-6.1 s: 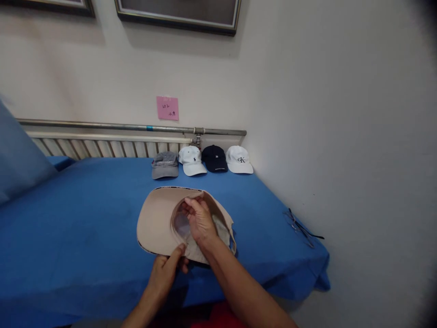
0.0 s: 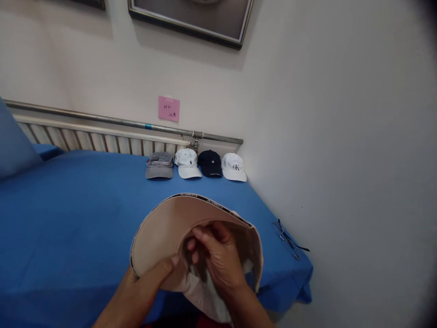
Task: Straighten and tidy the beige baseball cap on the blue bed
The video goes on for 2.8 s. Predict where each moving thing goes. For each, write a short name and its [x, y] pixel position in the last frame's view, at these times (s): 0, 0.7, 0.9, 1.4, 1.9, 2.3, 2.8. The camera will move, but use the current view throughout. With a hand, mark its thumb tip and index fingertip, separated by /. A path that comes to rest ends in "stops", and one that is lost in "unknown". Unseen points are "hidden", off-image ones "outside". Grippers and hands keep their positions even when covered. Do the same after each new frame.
beige baseball cap: [193, 246] [191, 245] [191, 247] [185, 224] [188, 225] [184, 227] [123, 173]
right hand: [193, 227]/[194, 228] [187, 223]/[189, 226] [187, 225]/[187, 227] [215, 215]/[203, 213] [207, 237]/[205, 219] [199, 236]/[199, 225] [173, 233]/[173, 228]

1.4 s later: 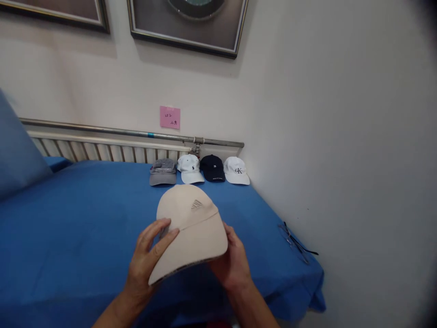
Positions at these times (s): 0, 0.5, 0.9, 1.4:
beige baseball cap: [189, 230] [192, 231] [188, 233] [128, 182]
left hand: [172, 252]/[176, 231] [153, 243]/[151, 231] [159, 255]/[165, 242] [113, 212]/[111, 203]
right hand: [218, 219]/[206, 218] [211, 242]/[208, 224] [204, 241]/[203, 230] [178, 240]/[178, 235]

